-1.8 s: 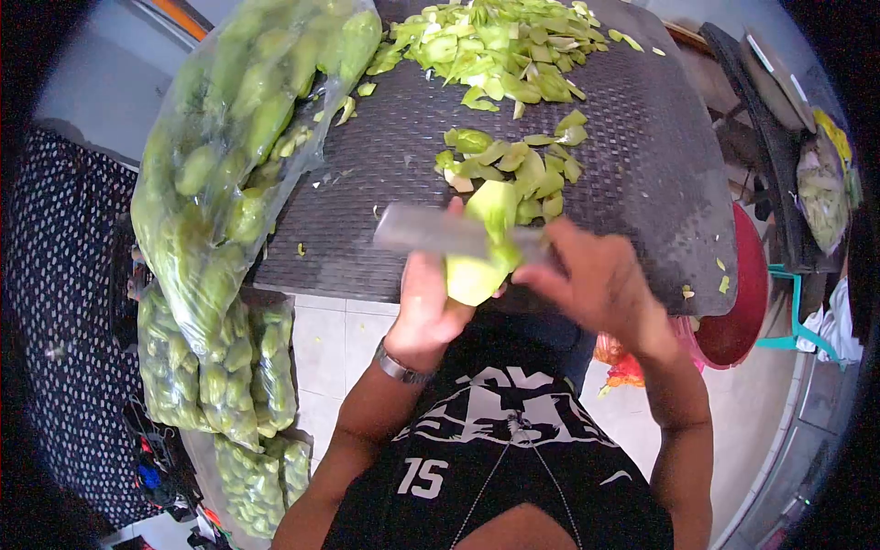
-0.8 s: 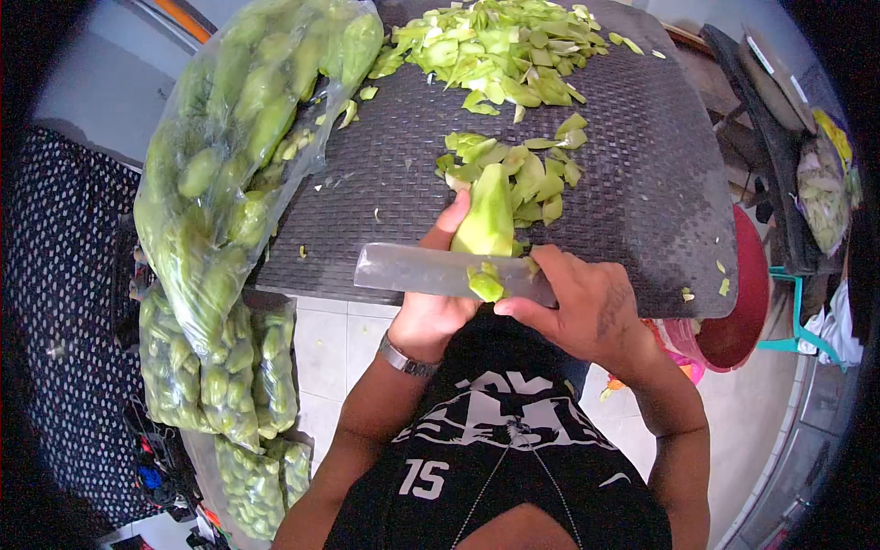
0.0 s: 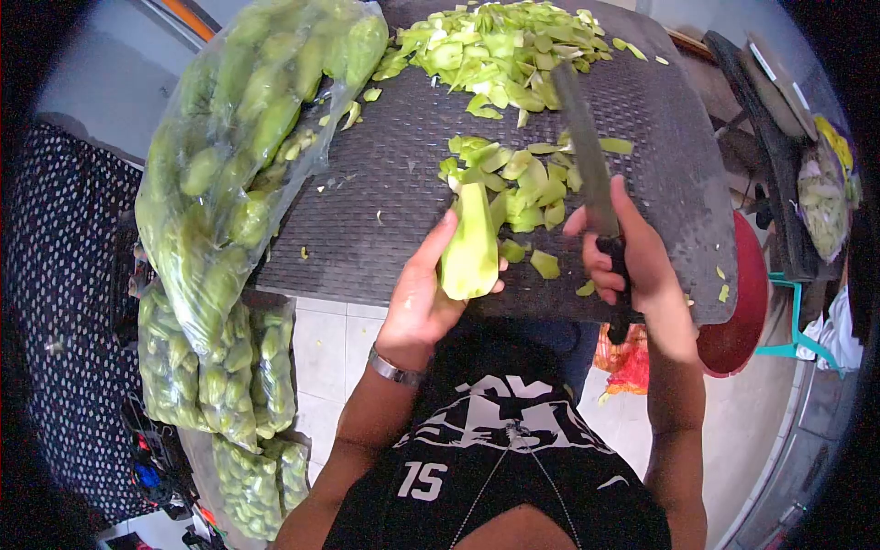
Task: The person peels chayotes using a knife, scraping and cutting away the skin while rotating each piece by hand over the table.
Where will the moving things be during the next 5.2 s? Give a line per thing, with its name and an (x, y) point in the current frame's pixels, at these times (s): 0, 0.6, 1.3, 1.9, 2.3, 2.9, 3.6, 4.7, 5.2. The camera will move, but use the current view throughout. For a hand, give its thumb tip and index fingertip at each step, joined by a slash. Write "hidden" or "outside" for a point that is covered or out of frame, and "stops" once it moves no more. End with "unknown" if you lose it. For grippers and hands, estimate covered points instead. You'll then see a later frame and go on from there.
large black-handled kitchen knife: (598, 199) (571, 235) (511, 270) (476, 283) (471, 291) (477, 297) (482, 280) (460, 283) (455, 280)
peeled pale green chayote: (470, 245) (459, 229) (465, 225) (485, 236) (488, 249) (487, 261) (494, 241) (483, 243) (477, 248)
left hand: (437, 205)/(482, 216) (440, 202)/(474, 206) (453, 180)/(466, 156) (471, 183)/(502, 185) (456, 189)/(488, 186) (469, 182)/(476, 190) (483, 189)/(519, 193) (450, 168)/(474, 189) (434, 173)/(457, 200)
right hand: (616, 179)/(574, 235) (588, 229)/(542, 265) (522, 298)/(529, 228) (490, 312)/(523, 215) (490, 326)/(518, 223) (497, 340)/(514, 230) (504, 319)/(523, 209) (491, 306)/(510, 206) (492, 311)/(502, 220)

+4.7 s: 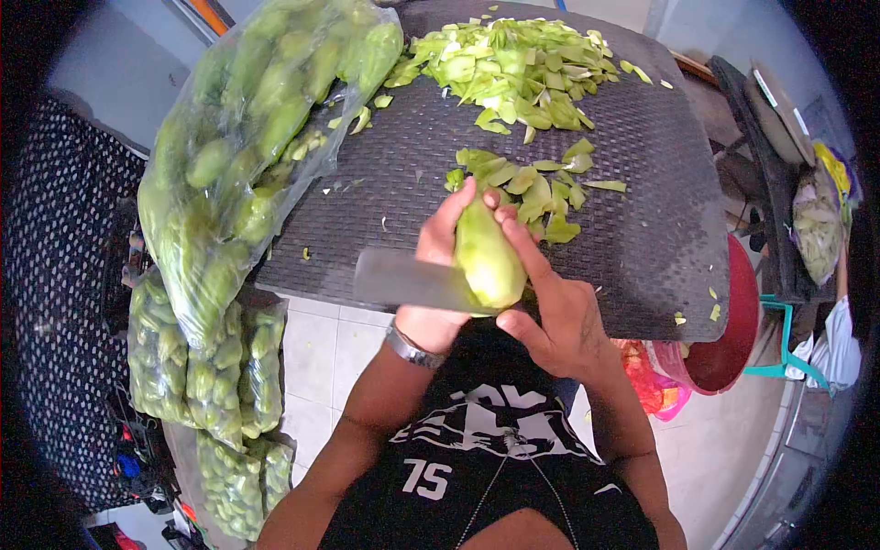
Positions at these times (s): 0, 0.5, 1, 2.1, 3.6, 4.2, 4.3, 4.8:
large black-handled kitchen knife: (467, 291) (461, 288) (479, 250) (518, 270) (573, 221) (539, 291) (537, 296) (537, 298)
peeled pale green chayote: (490, 254) (484, 259) (506, 239) (497, 257) hidden hidden hidden hidden
peeled chayote half: hidden hidden hidden hidden (485, 228) (466, 203) (463, 199) (471, 212)
left hand: (462, 180)/(485, 202) (446, 184)/(467, 212) (443, 268)/(477, 164) (479, 217)/(482, 186) (499, 257)/(485, 228) (424, 161)/(477, 162) (426, 159)/(478, 159) (432, 167)/(486, 173)
right hand: (497, 316)/(519, 221) (495, 321)/(510, 233) (532, 297)/(536, 224) (530, 284)/(538, 254) (578, 234)/(569, 250) (543, 316)/(555, 255) (549, 322)/(554, 264) (551, 329)/(556, 271)

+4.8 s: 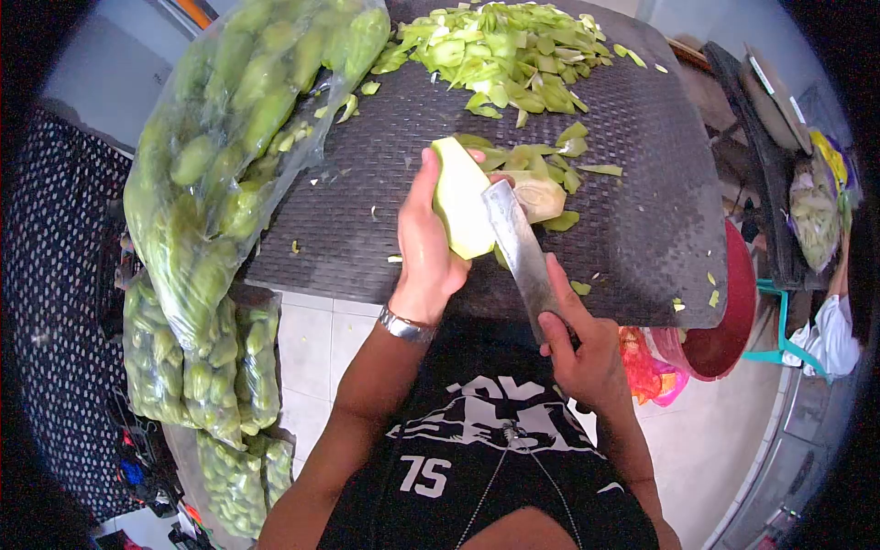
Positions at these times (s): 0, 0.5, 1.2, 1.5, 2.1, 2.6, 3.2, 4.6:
large black-handled kitchen knife: (533, 286) (534, 289) (533, 289) (552, 292) (539, 292) (531, 286) (522, 283) (565, 240)
peeled chayote half: (463, 198) (470, 198) (473, 195) (477, 201) (472, 190) (450, 179) (441, 187) (435, 206)
left hand: (422, 152)/(478, 157) (426, 155)/(484, 157) (433, 150)/(489, 155) (464, 144)/(510, 166) (434, 151)/(483, 149) (396, 148)/(451, 139) (370, 150)/(429, 146) (397, 172)/(425, 170)
right hand: (549, 318)/(553, 258) (543, 321)/(549, 260) (543, 318)/(544, 260) (566, 313)/(557, 253) (545, 310)/(538, 255) (530, 321)/(546, 260) (529, 313)/(542, 263) (569, 253)/(554, 253)

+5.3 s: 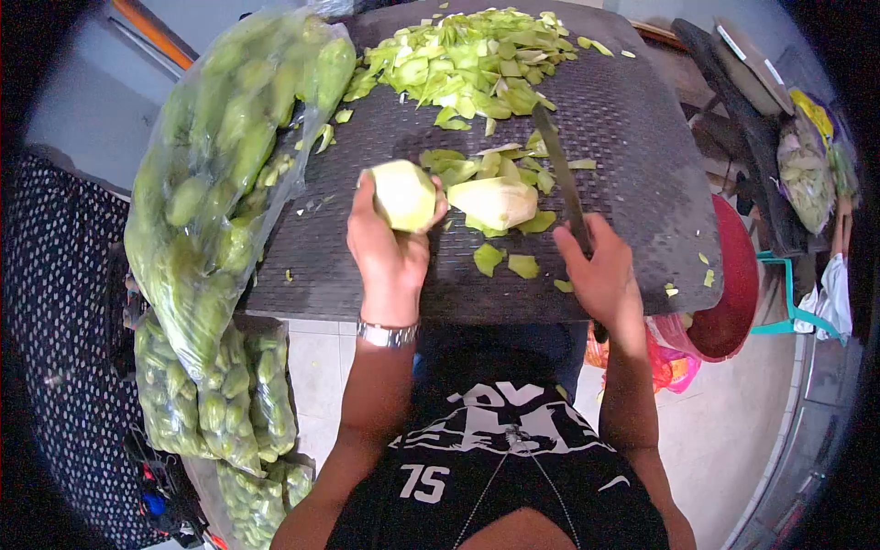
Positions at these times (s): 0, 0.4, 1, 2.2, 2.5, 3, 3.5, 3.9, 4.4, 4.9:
large black-handled kitchen knife: (575, 213) (567, 147) (592, 219) (522, 291) (522, 293) (522, 296) (514, 296) (526, 290) (517, 283) (516, 283)
peeled chayote half: (401, 195) (755, 219) hidden hidden hidden hidden hidden hidden hidden hidden
peeled chayote half: (495, 202) (495, 202) (513, 200) (435, 186) (435, 188) (453, 192) (446, 183) (446, 190) (426, 189) (404, 193)
left hand: (368, 174)/(400, 165) (702, 172)/(710, 179) (517, 225)/(502, 191) (393, 155)/(444, 134) (395, 154)/(447, 142) (414, 155)/(469, 149) (410, 146)/(467, 138) (406, 158)/(454, 147) (371, 165)/(428, 153) (344, 176)/(403, 157)
right hand: (562, 231)/(574, 230) (570, 245)/(579, 239) (577, 231)/(574, 243) (537, 324)/(538, 260) (534, 323)/(534, 261) (534, 324)/(533, 260) (525, 325)/(522, 267) (528, 316)/(519, 264) (525, 315)/(530, 260) (527, 311)/(531, 264)

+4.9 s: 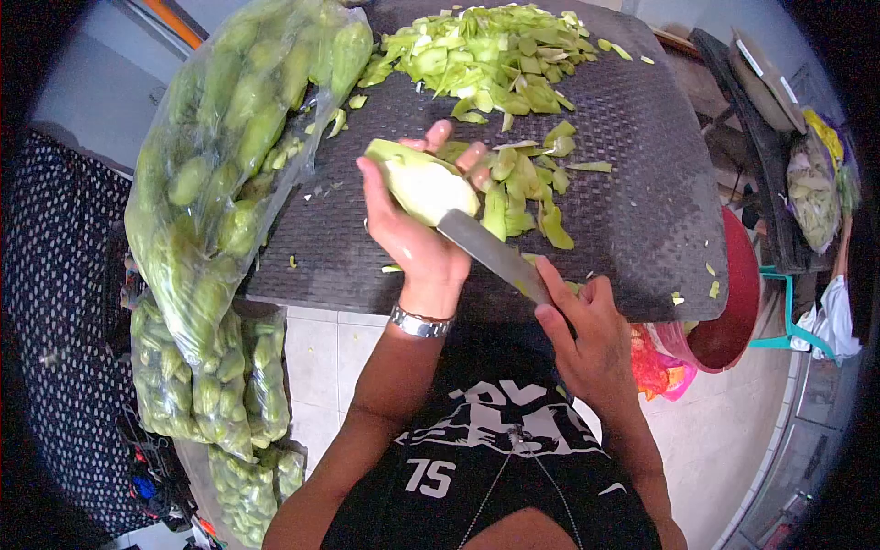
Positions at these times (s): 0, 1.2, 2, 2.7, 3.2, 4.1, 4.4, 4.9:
large black-handled kitchen knife: (529, 282) (580, 269) (581, 264) (552, 299) (548, 199) (597, 191) (570, 205) (535, 189)
peeled chayote half: (424, 183) (381, 165) hidden hidden hidden hidden hidden hidden
large green chayote: hidden hidden hidden (268, 119) (273, 116) (386, 160) (488, 194) (495, 223)
small pile of green peels: (520, 183) (520, 183) (520, 183) (520, 183) (498, 170) hidden hidden hidden
left hand: (360, 161)/(424, 146) (358, 146)/(384, 138) (392, 116)/(391, 114) (280, 139)/(256, 132) (292, 124)/(264, 123) (322, 124)/(382, 108) (425, 163)/(466, 159) (515, 270)/(499, 206)
right hand: (539, 311)/(545, 264) (584, 272)/(573, 271) (579, 269)/(571, 269) (586, 305)/(578, 297) (581, 206)/(574, 194) (593, 195)/(574, 190) (578, 181)/(541, 190) (535, 233)/(560, 161)

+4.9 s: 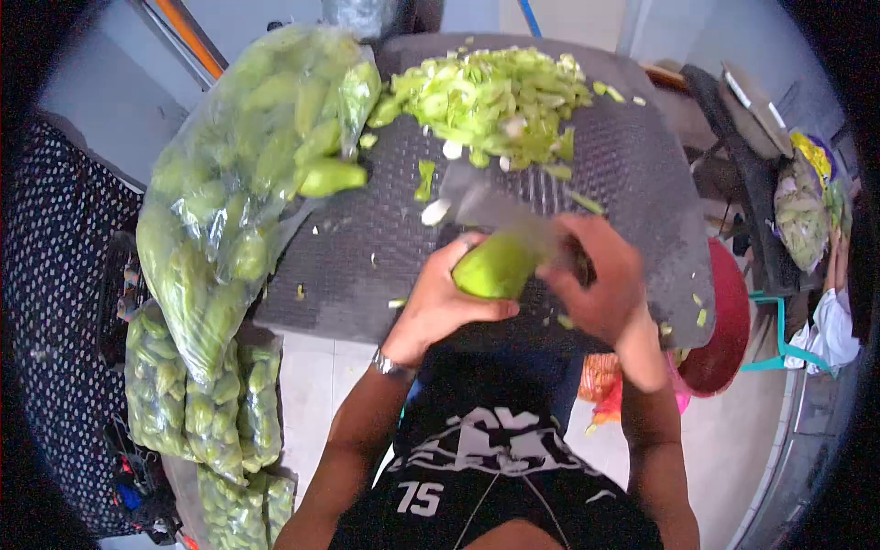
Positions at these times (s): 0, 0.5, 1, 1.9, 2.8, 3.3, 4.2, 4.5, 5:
large black-handled kitchen knife: (533, 234) (516, 295) (531, 153) (531, 232) (517, 303) (514, 278) (499, 304) (534, 236) (569, 228)
large green chayote: (496, 264) (510, 263) (473, 264) (504, 278) (502, 267) (493, 279) (480, 274) (484, 293) (452, 279)
left hand: (513, 306)/(500, 248) (508, 312)/(496, 258) (454, 246)/(488, 257) (508, 320)/(524, 254) (525, 304)/(492, 226) (505, 327)/(479, 244) (516, 317)/(479, 244) (512, 329)/(475, 261) (431, 254)/(462, 241)
right hand: (532, 273)/(556, 209) (524, 324)/(537, 223) (538, 135)/(555, 133) (540, 253)/(549, 228) (512, 340)/(545, 230) (515, 306)/(521, 220) (500, 326)/(532, 287) (542, 249)/(561, 263) (574, 200)/(552, 253)

